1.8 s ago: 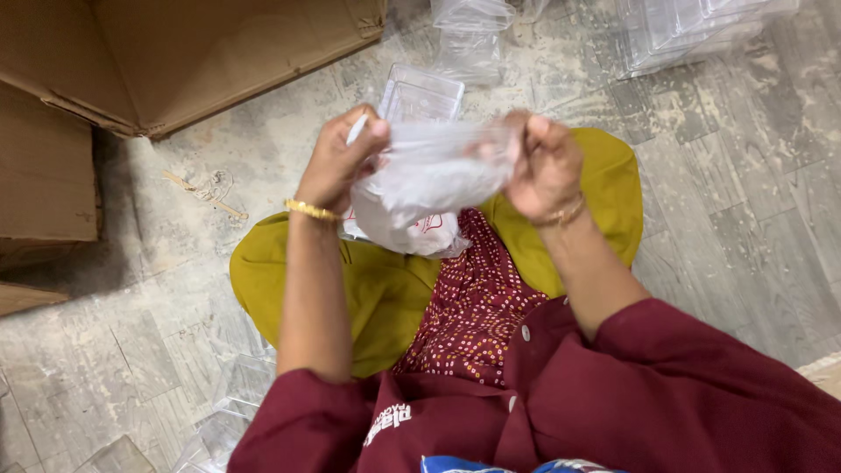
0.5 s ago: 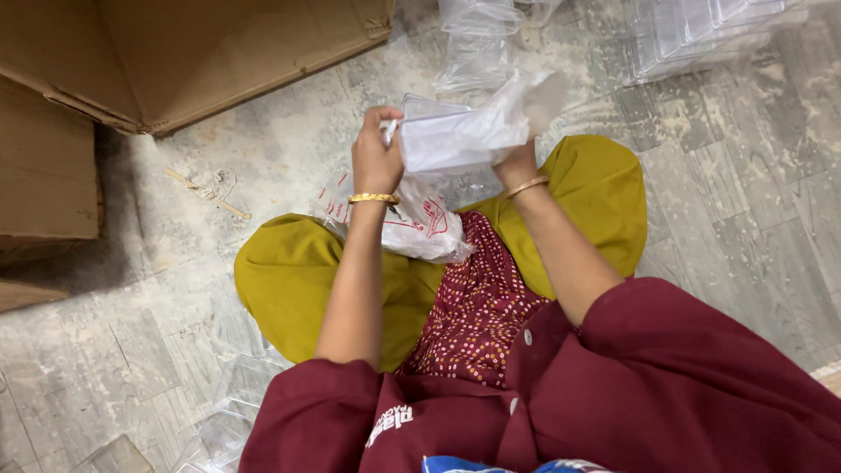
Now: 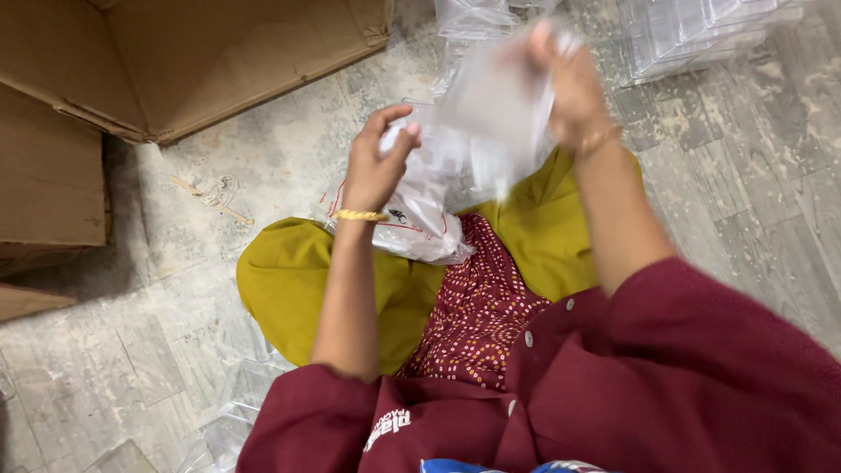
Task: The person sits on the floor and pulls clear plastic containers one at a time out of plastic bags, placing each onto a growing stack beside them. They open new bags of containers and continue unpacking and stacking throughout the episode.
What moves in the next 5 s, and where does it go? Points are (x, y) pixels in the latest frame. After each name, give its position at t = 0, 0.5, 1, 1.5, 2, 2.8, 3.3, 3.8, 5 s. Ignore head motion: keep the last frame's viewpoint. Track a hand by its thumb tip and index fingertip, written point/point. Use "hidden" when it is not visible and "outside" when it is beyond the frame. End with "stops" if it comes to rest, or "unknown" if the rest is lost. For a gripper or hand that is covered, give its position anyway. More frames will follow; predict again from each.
bunch of clear plastic bags: (427, 164) (429, 181) (441, 189) (438, 187) (444, 187) (440, 161) (444, 177) (457, 173) (447, 240)
left hand: (415, 128)/(407, 112) (372, 127)/(413, 129) (419, 155)/(423, 140) (419, 150)/(428, 151) (424, 152)/(432, 170) (392, 100)/(383, 96) (394, 109)/(407, 106) (398, 146)/(396, 143) (433, 163)/(428, 131)
right hand: (539, 35)/(519, 51) (481, 29)/(477, 3) (445, 161)/(444, 154) (452, 137)/(449, 135) (447, 147)/(445, 144) (473, 100)/(462, 92) (476, 111)/(468, 100) (465, 149)/(465, 133) (480, 40)/(479, 9)

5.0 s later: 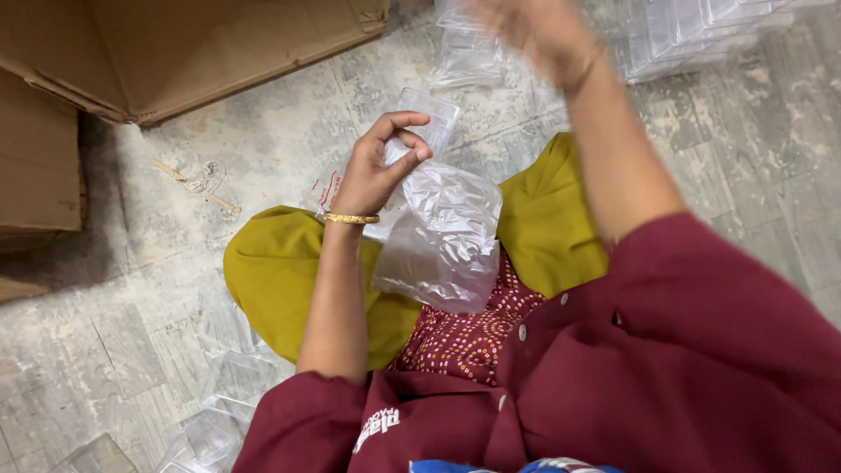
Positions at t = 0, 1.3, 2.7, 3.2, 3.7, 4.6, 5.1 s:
bunch of clear plastic bags: (440, 234) (441, 210) (435, 179) (442, 182) (363, 193) (371, 209) (413, 206)
clear plastic container: (426, 121) (426, 121) (431, 126) (438, 147) (476, 117) (487, 19) (484, 30)
left hand: (427, 155)/(424, 122) (409, 147)/(395, 148) (391, 105)/(394, 108) (395, 136)/(397, 119) (320, 111)/(312, 99) (333, 126)/(350, 132) (362, 123)/(387, 130)
right hand: (479, 31)/outside (448, 163)/(443, 157) (462, 97)/(456, 84) (476, 127)/(451, 129) (529, 93)/(509, 96) (477, 16)/(482, 6) (408, 192)/(391, 175)

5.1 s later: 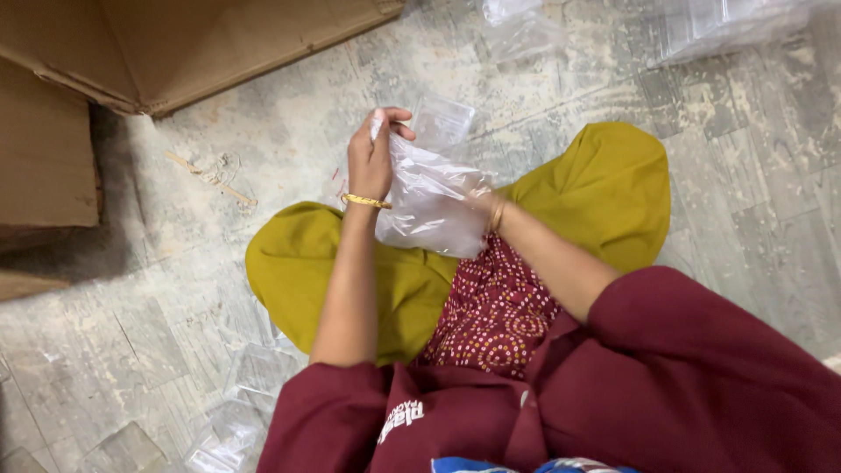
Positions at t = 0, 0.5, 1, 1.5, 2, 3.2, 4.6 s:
bunch of clear plastic bags: (431, 197) (440, 201) (440, 204) (436, 205) (436, 162) (423, 187) (438, 183)
clear plastic container: (443, 126) (443, 126) (443, 126) (443, 126) (443, 126) (460, 107) (518, 16)
left hand: (379, 111)/(404, 117) (403, 132)/(417, 138) (419, 139)/(424, 139) (395, 125)/(407, 136) (413, 87)/(399, 86) (423, 133)/(418, 122) (402, 117)/(407, 130)
right hand: (426, 183)/(408, 164) (449, 147)/(450, 143) (451, 144)/(444, 144) (499, 120)/(492, 131) (467, 103)/(458, 94) (503, 66)/(484, 75) (490, 117)/(485, 127)

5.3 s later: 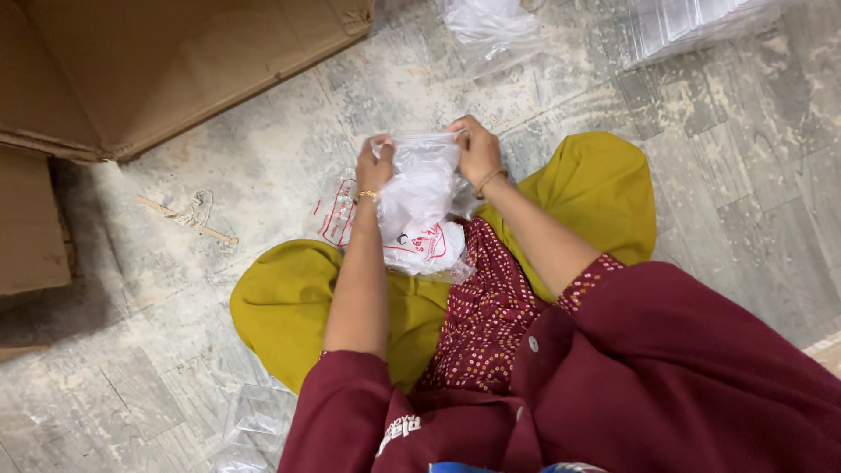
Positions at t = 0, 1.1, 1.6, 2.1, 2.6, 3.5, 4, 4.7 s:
bunch of clear plastic bags: (418, 187) (419, 223) (384, 224) (371, 238) (386, 240) (419, 225) (417, 220) (447, 241)
clear plastic container: (423, 158) (475, 7) outside outside outside hidden hidden hidden
stack of clear plastic containers: (670, 29) (670, 29) (670, 29) outside outside (461, 73) (449, 84) (468, 118)
left hand: (393, 126)/(390, 121) (423, 173)/(414, 168) (389, 176)/(382, 172) (376, 194)/(373, 189) (384, 194)/(380, 189) (398, 171)/(387, 144) (357, 169)/(350, 143) (373, 191)/(406, 172)
right hand: (452, 120)/(440, 114) outside (579, 64)/(603, 43) (599, 47)/(688, 38) (590, 69)/(663, 41) (441, 166)/(441, 129) (445, 176)/(447, 138) (485, 182)/(468, 163)

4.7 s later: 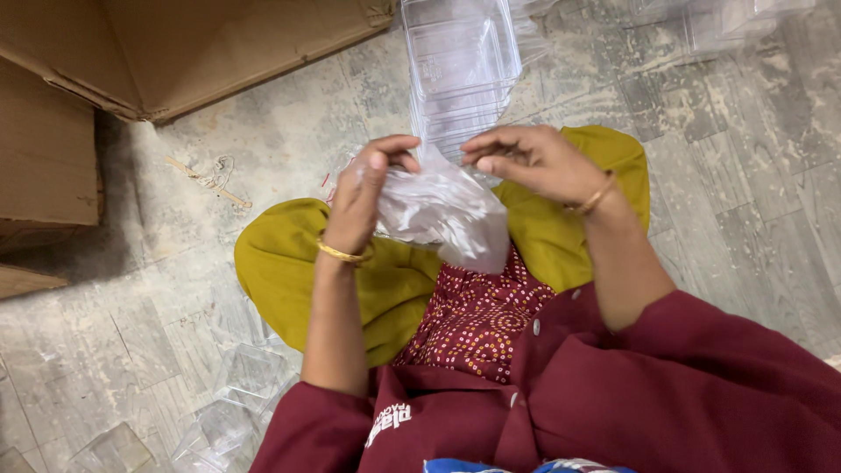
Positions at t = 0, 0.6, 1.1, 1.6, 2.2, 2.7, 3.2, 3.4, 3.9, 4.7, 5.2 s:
bunch of clear plastic bags: (444, 210) (493, 214) (488, 184) (460, 246) (469, 139) (492, 102) (489, 140) (443, 189) (484, 193) (482, 216) (471, 212)
clear plastic container: hidden hidden hidden hidden hidden (466, 60) (474, 78) (503, 96) (575, 98) hidden hidden
left hand: (378, 152)/(411, 145) (441, 138)/(469, 126) (459, 147)/(451, 110) (452, 153)/(452, 135) (414, 88)/(393, 104) (390, 26)/(401, 16) (397, 62)/(408, 56) (415, 79)/(418, 62) (444, 138)/(446, 104) (465, 190)/(451, 144) (454, 195)/(447, 158)
right hand: (486, 163)/(471, 147) (502, 154)/(499, 84) (499, 129)/(505, 116) (496, 147)/(497, 139) (586, 23)/(574, 37) outside (522, 59)/(516, 52) (517, 90)/(510, 69) (631, 37)/(604, 55) (499, 180)/(488, 160) (501, 176)/(492, 156)

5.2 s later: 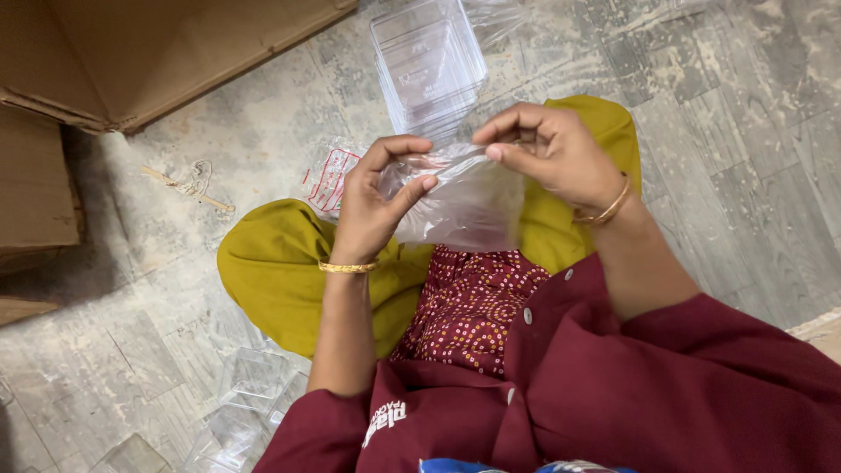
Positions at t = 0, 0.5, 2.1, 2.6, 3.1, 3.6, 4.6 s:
bunch of clear plastic bags: (457, 197) (462, 200) (438, 138) (445, 153) (460, 147) (478, 184) (485, 150)
clear plastic container: (427, 53) (427, 53) (455, 89) (531, 87) hidden hidden hidden
left hand: (439, 181)/(428, 144) (436, 170)/(432, 151) (395, 83)/(396, 71) (413, 104)/(410, 72) (417, 118)/(429, 102) (445, 156)/(442, 143) (381, 82)/(391, 79)
right hand: (486, 157)/(475, 137) (480, 154)/(470, 147) (494, 78)/(474, 66) (573, 11)/(561, 25) unknown

